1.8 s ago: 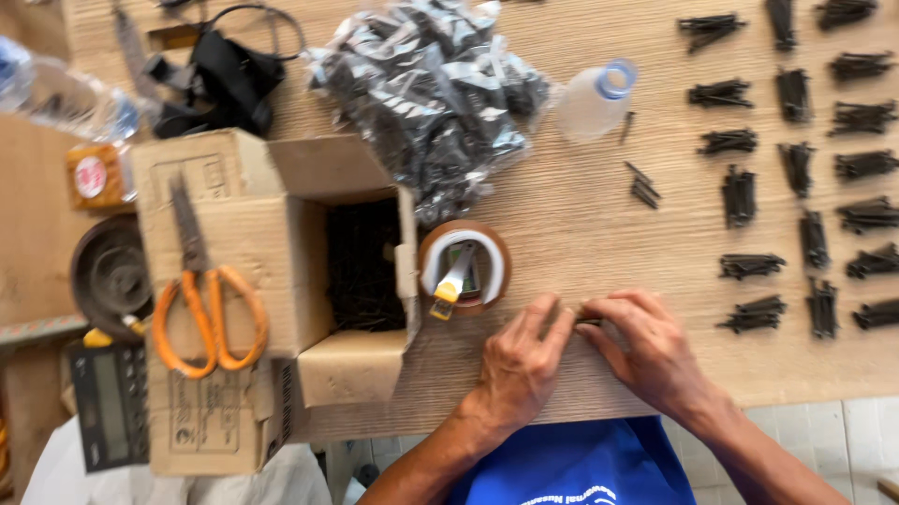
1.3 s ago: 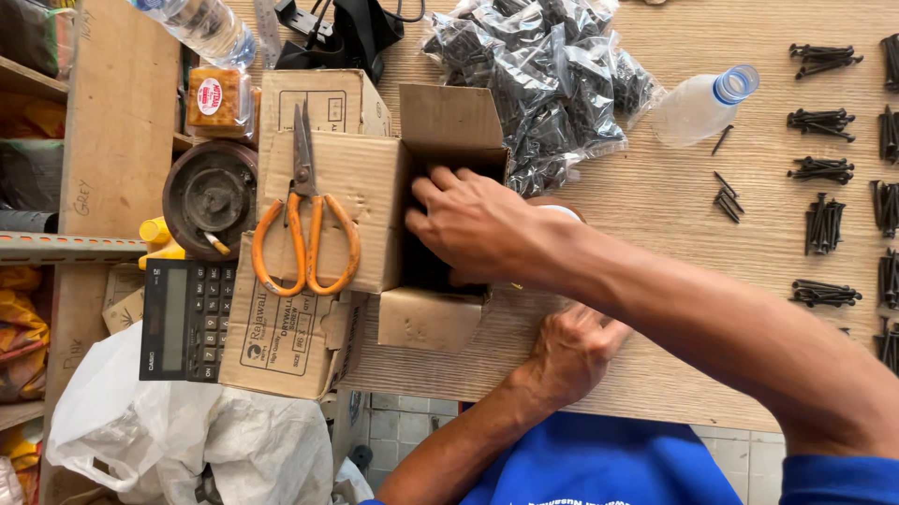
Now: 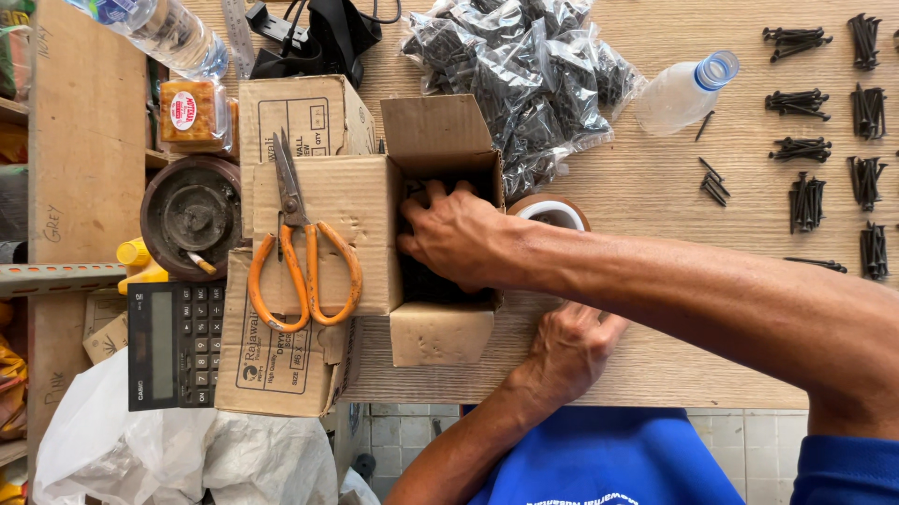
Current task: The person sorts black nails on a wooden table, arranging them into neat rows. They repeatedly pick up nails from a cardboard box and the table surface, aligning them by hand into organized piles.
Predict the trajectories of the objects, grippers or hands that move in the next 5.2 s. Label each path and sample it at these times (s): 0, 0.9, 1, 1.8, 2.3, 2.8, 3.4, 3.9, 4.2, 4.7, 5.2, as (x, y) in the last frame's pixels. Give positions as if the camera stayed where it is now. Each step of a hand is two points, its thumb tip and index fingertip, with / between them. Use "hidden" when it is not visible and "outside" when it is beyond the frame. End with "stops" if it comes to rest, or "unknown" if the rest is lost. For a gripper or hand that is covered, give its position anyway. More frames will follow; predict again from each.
large handful of black nails: hidden hidden hidden (437, 202) (429, 281) (432, 258) (459, 194) (630, 180) (617, 217) (626, 228) (632, 226)
left hand: (615, 320)/(621, 321) (609, 325)/(613, 327) (608, 321)/(615, 330) (601, 324)/(610, 329) (604, 319)/(626, 307) (605, 313)/(622, 310) (600, 315)/(626, 304) (612, 315)/(628, 308) (629, 312)/(628, 286) (638, 310)/(624, 272) (654, 277)/(645, 229)
right hand: (448, 252)/(421, 240) (448, 259)/(435, 249) (430, 265)/(434, 258) (434, 255)/(439, 254) (457, 265)/(432, 253) (472, 263)/(425, 234) (489, 223)/(476, 181) (630, 214)/(625, 166) (613, 248)/(627, 203) (647, 254)/(652, 207) (644, 255)/(652, 234)

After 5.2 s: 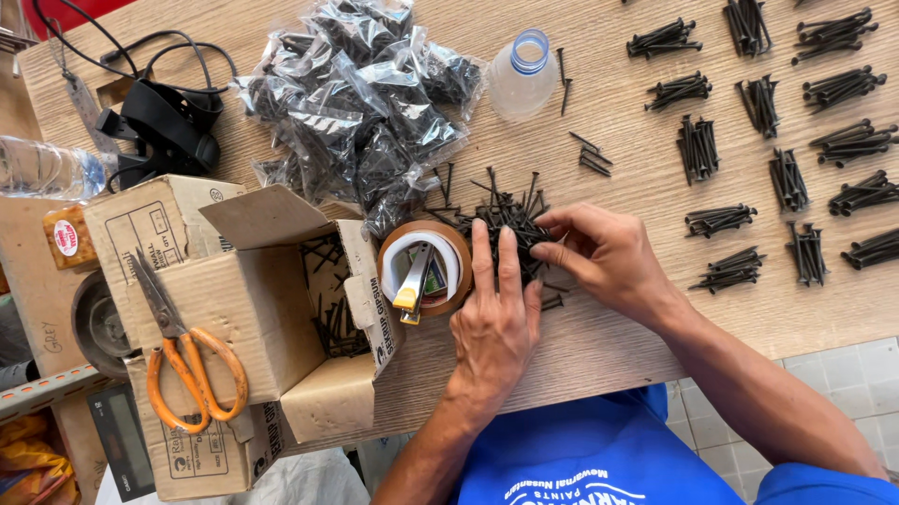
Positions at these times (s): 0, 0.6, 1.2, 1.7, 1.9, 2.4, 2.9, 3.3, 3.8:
aligned bundle of black nails: (551, 303) (551, 303) (558, 306) (574, 321) stops
single black nail: hidden hidden hidden (589, 275) (589, 275) (607, 262) (612, 182) (620, 178) (620, 178)
left hand: (534, 276)/(510, 230) (520, 275)/(507, 227) (506, 324)/(536, 310) (508, 332)/(533, 330) (524, 331)/(541, 331) (532, 330)/(543, 332) (533, 333)/(549, 336) (537, 331)/(554, 335) (536, 331)/(555, 330)
right hand: (534, 248)/(538, 224) (566, 236)/(553, 215) (582, 290)/(571, 289) (593, 302)/(590, 298) (604, 301)/(600, 288) (607, 285)/(610, 271) (597, 217)/(600, 201) (582, 310)/(581, 298) (571, 274)/(561, 268)

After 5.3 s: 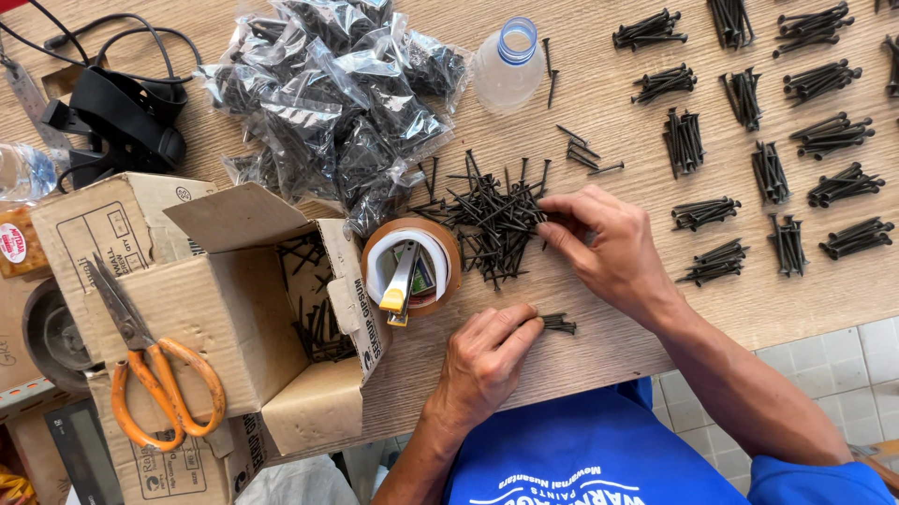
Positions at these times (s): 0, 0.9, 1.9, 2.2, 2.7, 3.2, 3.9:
left hand: (519, 326)/(540, 322) (521, 323)/(541, 320) (528, 327)/(544, 326) (527, 328)/(545, 327) (545, 335)/(547, 314) (541, 338)/(544, 308) (548, 340)/(557, 328)
right hand: (539, 226)/(539, 207) (606, 224)/(621, 215) (567, 257)/(591, 232) (587, 277)/(587, 258) (568, 333)/(565, 303) (568, 347)/(564, 310) (576, 338)/(556, 315)

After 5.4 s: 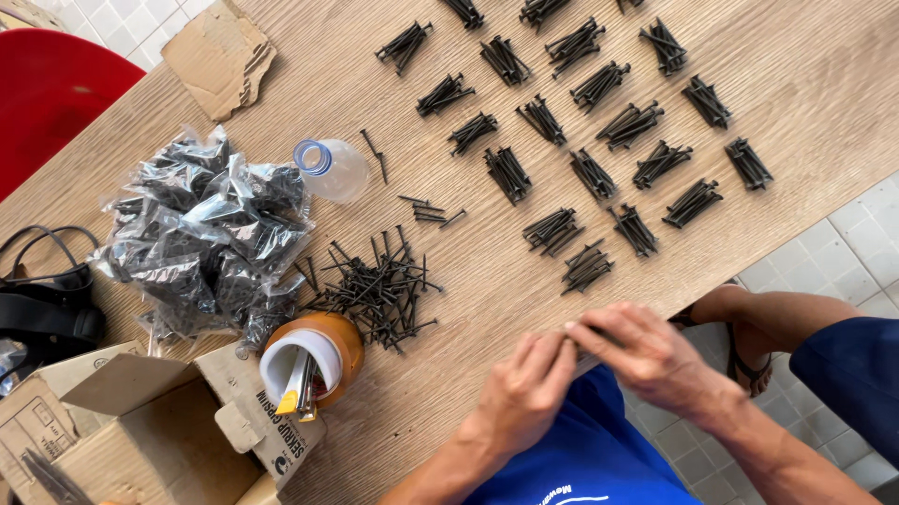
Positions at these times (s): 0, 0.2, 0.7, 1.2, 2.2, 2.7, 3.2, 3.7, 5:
aligned bundle of black nails: (575, 338) (687, 284) (880, 117) outside outside outside hidden hidden hidden
small pinch of black nails: hidden hidden hidden hidden hidden hidden (423, 287) (446, 288) (447, 319)
left hand: (564, 359)/(571, 338) (671, 306)/(679, 279) (847, 132)/(840, 112) outside outside (416, 292)/(412, 279) (407, 364)/(402, 353) (415, 364)/(409, 351) (426, 343)/(420, 327)
right hand: (595, 349)/(571, 326) (699, 290)/(677, 268) (843, 133)/(833, 121) outside outside (494, 211)/(479, 192) (427, 296)/(413, 276) (459, 297)/(457, 284) (454, 328)/(441, 304)

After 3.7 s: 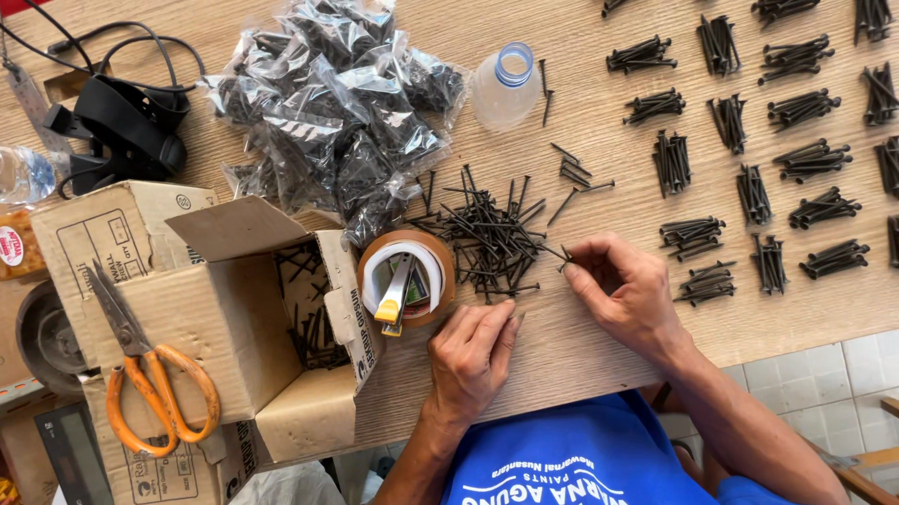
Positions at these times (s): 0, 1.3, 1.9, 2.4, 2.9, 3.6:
small pinch of black nails: (559, 255) (557, 286) stops
left hand: (516, 318)/(513, 303) (526, 302)/(528, 284) (527, 306)/(529, 289) (526, 306)/(521, 293) (522, 305)/(514, 284) (519, 318)/(520, 295)
right hand: (569, 268)/(571, 255) (556, 297)/(558, 269) (563, 298)/(567, 274) (707, 449)/(701, 449) (734, 485)/(734, 486) (562, 289)/(563, 271)

